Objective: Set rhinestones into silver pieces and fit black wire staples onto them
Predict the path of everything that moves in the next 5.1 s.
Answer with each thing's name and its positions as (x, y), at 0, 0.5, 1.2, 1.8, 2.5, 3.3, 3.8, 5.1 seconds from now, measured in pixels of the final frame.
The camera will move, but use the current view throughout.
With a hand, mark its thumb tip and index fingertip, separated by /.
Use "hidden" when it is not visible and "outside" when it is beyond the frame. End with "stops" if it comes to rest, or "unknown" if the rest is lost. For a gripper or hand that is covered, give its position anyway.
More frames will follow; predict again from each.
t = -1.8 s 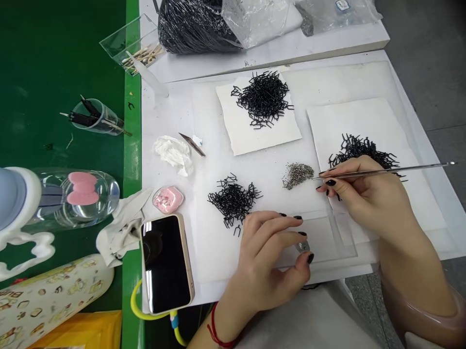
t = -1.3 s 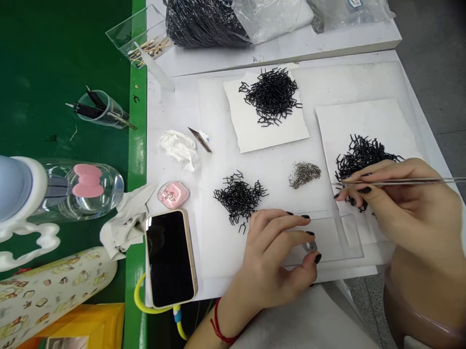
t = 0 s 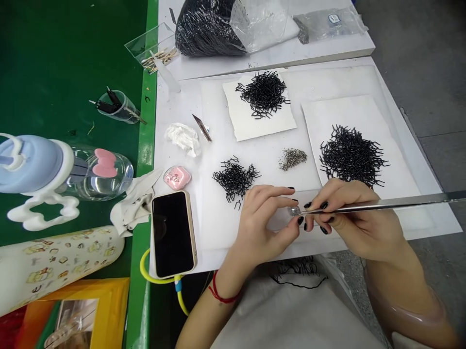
metal tweezers: (382, 204) (381, 207) (380, 195) (373, 202) (376, 200) (376, 200) (376, 201) (256, 143)
left hand: (297, 215)/(299, 209) (297, 215)/(300, 209) (298, 215)/(300, 209) (299, 215)/(301, 208) (299, 215)/(301, 208) (298, 214)/(300, 207) (298, 215)/(300, 207) (229, 214)/(239, 211)
right hand: (324, 213)/(323, 217) (318, 216)/(317, 219) (326, 209)/(330, 207) (322, 212)/(324, 214) (320, 215)/(320, 215) (319, 216)/(322, 215) (318, 216)/(319, 216) (247, 141)/(253, 141)

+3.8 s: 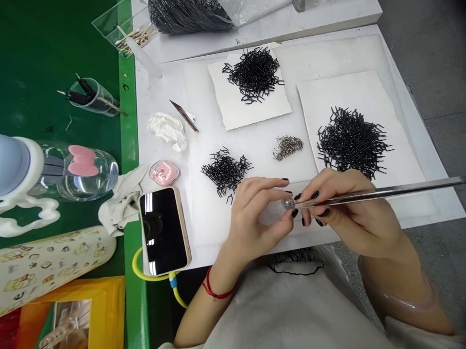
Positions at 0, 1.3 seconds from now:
metal tweezers: (377, 193) (244, 131)
left hand: (292, 209)/(293, 201) (220, 210)/(230, 207)
right hand: (312, 211)/(313, 211) (233, 130)/(242, 129)

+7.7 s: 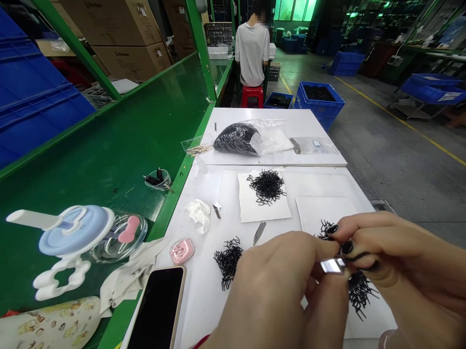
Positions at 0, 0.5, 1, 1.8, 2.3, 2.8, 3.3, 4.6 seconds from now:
small square silver piece: (332, 265) (327, 263) (327, 265) (285, 321) (289, 334) stops
black wire staple: hidden hidden (419, 232) (379, 325) outside outside outside outside
left hand: (321, 270)/(337, 261) (312, 271)/(335, 266) (325, 272)/(342, 266) (275, 325)/(290, 317) outside outside outside outside

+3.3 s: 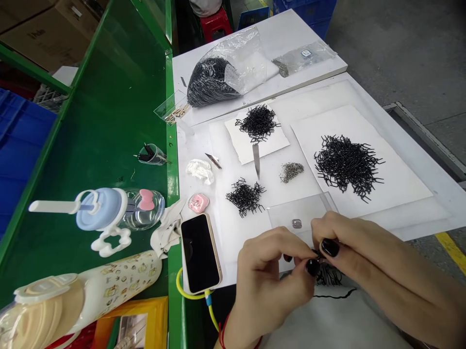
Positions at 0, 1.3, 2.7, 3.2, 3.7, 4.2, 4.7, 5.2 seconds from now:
metal tweezers: (257, 161) (257, 161) (257, 161) (254, 167) (289, 159) (330, 150) (331, 158) (326, 160)
small square silver piece: (296, 223) (296, 223) (296, 223) (294, 224) (293, 222) (292, 220) (291, 219) (287, 218)
left hand: (309, 260)/(321, 267) (311, 266)/(322, 270) (292, 231)/(296, 223) (299, 226)/(297, 222) (299, 227)/(295, 220) (293, 225)/(293, 216) (292, 221)/(291, 216) (291, 220)/(287, 215)
right hand: (324, 243)/(340, 276) (314, 245)/(334, 277) unknown

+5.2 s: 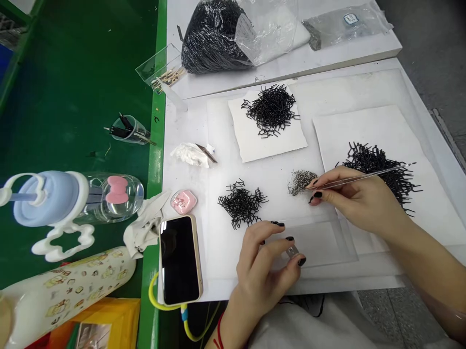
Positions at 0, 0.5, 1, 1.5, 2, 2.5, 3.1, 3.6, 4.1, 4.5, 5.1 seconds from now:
metal tweezers: (355, 179) (354, 178) (357, 178) (358, 179) (357, 236) (358, 235) (360, 236) (362, 236) (360, 235) (361, 237) (371, 247)
left hand: (297, 253)/(293, 247) (298, 251)/(294, 243) (297, 247)/(294, 241) (297, 247)/(296, 241) (299, 250)/(295, 242) (300, 249)/(295, 242) (300, 250)/(295, 241) (301, 250)/(295, 242) (301, 251)/(295, 243) (301, 250)/(295, 242) (285, 256)/(289, 260)
right hand: (316, 188)/(312, 193) (315, 188)/(311, 192) (315, 188)/(312, 193) (315, 188)/(312, 193) (319, 246)/(323, 261) (314, 246)/(315, 256) (314, 248)/(316, 254) (313, 248)/(317, 252) (313, 248)/(316, 251) (314, 248)/(319, 254) (329, 262)/(324, 260)

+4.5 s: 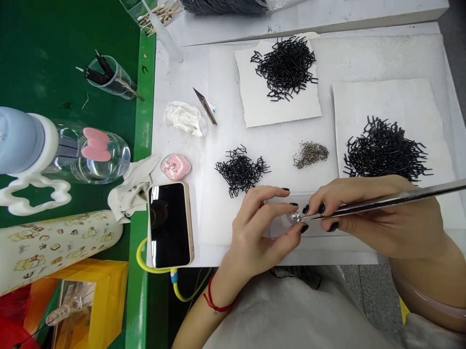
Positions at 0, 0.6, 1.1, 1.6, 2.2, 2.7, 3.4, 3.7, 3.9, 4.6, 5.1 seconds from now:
metal tweezers: (383, 203) (398, 211) (394, 150) (389, 155) (393, 156) (394, 207) (389, 215) (389, 215) (388, 215) (387, 219) (390, 219)
left hand: (301, 222)/(297, 213) (285, 225)/(289, 229) (277, 221)/(284, 223) (291, 236)/(291, 220) (283, 229)/(292, 218) (294, 224)/(296, 211) stops
right hand: (319, 218)/(326, 223) (335, 232)/(337, 225) (330, 163)/(327, 160) (329, 164)/(324, 161) (331, 165)/(327, 161) (339, 221)/(340, 225) (325, 225)/(328, 232) (324, 227)/(329, 232) (326, 227)/(328, 232) (326, 230)/(327, 232) (328, 231)/(329, 235)

